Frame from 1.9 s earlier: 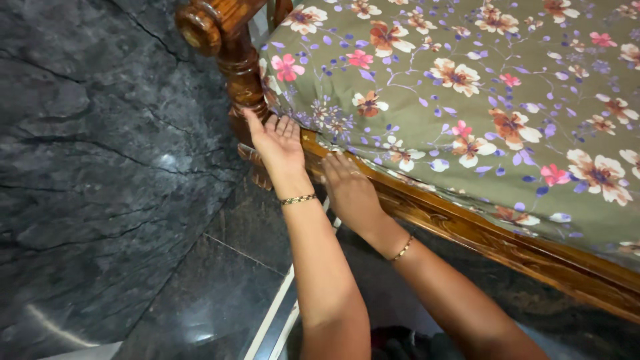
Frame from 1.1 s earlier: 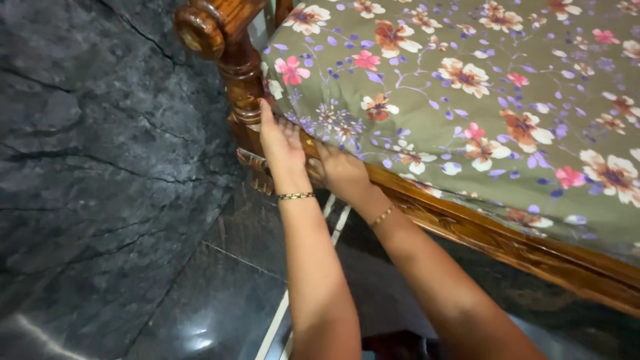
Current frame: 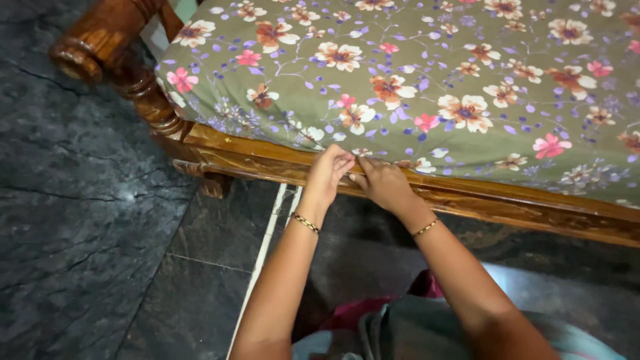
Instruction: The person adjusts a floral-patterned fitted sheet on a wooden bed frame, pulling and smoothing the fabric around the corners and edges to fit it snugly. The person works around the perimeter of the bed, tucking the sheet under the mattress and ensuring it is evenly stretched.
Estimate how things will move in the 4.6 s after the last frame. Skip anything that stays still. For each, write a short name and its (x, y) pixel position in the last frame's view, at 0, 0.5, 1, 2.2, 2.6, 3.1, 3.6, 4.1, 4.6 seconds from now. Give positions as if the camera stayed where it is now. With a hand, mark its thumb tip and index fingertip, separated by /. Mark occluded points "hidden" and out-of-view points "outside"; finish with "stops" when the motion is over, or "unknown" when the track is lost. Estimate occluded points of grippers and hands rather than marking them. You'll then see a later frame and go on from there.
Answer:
green floral fitted sheet: (420, 85) (420, 90) (419, 93) (414, 89) (417, 86) (417, 89) (417, 82) (405, 82) (393, 93)
left hand: (340, 148)/(343, 152) (346, 144)/(350, 146) (375, 165)/(382, 166) (378, 154)/(383, 164) (375, 156)/(379, 166) (313, 139)/(324, 143) (298, 141)/(306, 141) (248, 115)/(224, 118) (204, 101)/(178, 98)
right hand: (353, 176)/(360, 156) (392, 182)/(413, 179) (395, 180)/(414, 163) (402, 172)/(410, 174) (401, 175)/(400, 165) (382, 178)/(394, 171) (360, 169)/(361, 161) (305, 134)/(318, 90) (296, 130)/(314, 90)

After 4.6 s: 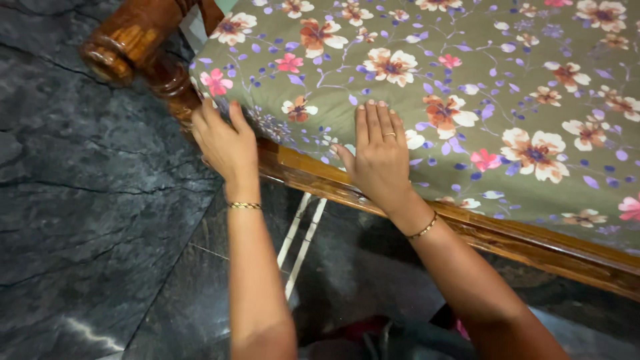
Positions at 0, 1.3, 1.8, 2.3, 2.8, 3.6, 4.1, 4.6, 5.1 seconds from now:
green floral fitted sheet: (445, 100) (436, 33) (522, 127) stops
wooden bed frame: (470, 230) (470, 230) (470, 230) (470, 230) (470, 230) (470, 230) (470, 230) (470, 230) outside
left hand: (238, 104)/(212, 98) (213, 47)/(194, 12) (172, 62)/(119, 5) (163, 68)/(132, 25) (385, 54)/outside unknown
right hand: (334, 148)/(360, 106) (268, 129)/(292, 73) (274, 144)/(290, 84) (288, 140)/(298, 97) (398, 39)/outside unknown

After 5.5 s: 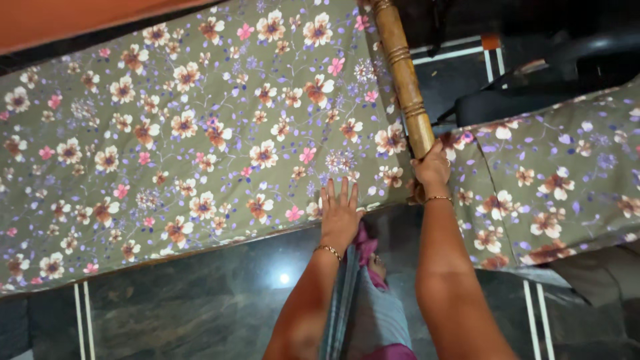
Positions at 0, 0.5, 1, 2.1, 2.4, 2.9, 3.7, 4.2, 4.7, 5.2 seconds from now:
wooden bed frame: (402, 75) (395, 47) (406, 60) outside stops
left hand: (365, 210)/(355, 181) (379, 184)/(370, 153) (398, 163)/(379, 135) (343, 190)/(320, 166) (331, 192)/(305, 173) (328, 162)/(300, 150) (329, 167)/(303, 150) (336, 174)/(304, 161) (324, 91)/(284, 79) (299, 7)/(254, 6)
right hand: (411, 161)/(439, 139) (408, 162)/(437, 141) (413, 155)/(432, 127) (346, 178)/(322, 156) (332, 183)/(305, 163) (322, 148)/(298, 142) (321, 154)/(299, 145) (325, 161)/(299, 156) (307, 78)/(279, 70) outside

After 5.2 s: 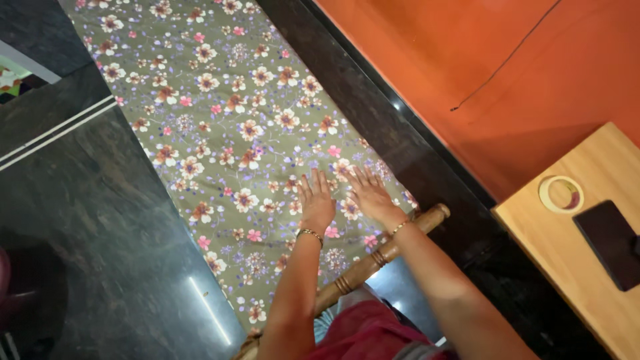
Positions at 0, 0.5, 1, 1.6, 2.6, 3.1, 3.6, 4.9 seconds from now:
wooden bed frame: (360, 270) (360, 270) (360, 270) (360, 270) (290, 327) (295, 324) (319, 314) (343, 284)
left hand: (334, 201)/(320, 171) (328, 208)/(318, 181) (353, 197)/(330, 178) (340, 208)/(315, 197) (262, 331)/outside (260, 333)/outside (270, 318)/(251, 342) (347, 196)/(318, 190)
right hand: (350, 195)/(347, 172) (354, 196)/(350, 175) (378, 183)/(366, 164) (359, 186)/(344, 171) (304, 328)/(283, 311) (305, 326)/(280, 313) (299, 317)/(287, 307) (320, 193)/(301, 192)

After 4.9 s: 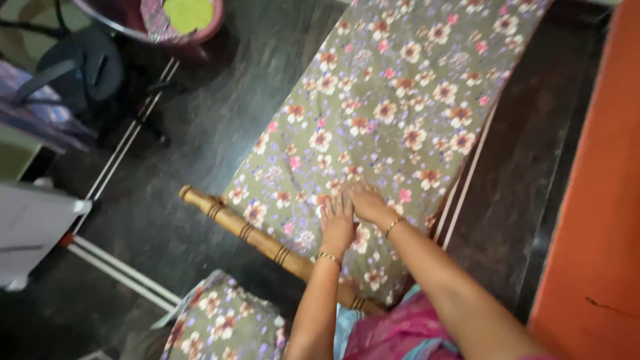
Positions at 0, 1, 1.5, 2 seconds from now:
left hand: (358, 229)/(349, 199) (381, 232)/(362, 227) (425, 207)/(407, 206) (487, 156)/(467, 155)
right hand: (350, 203)/(343, 186) (364, 193)/(357, 191) (419, 173)/(404, 166) (493, 120)/(478, 107)

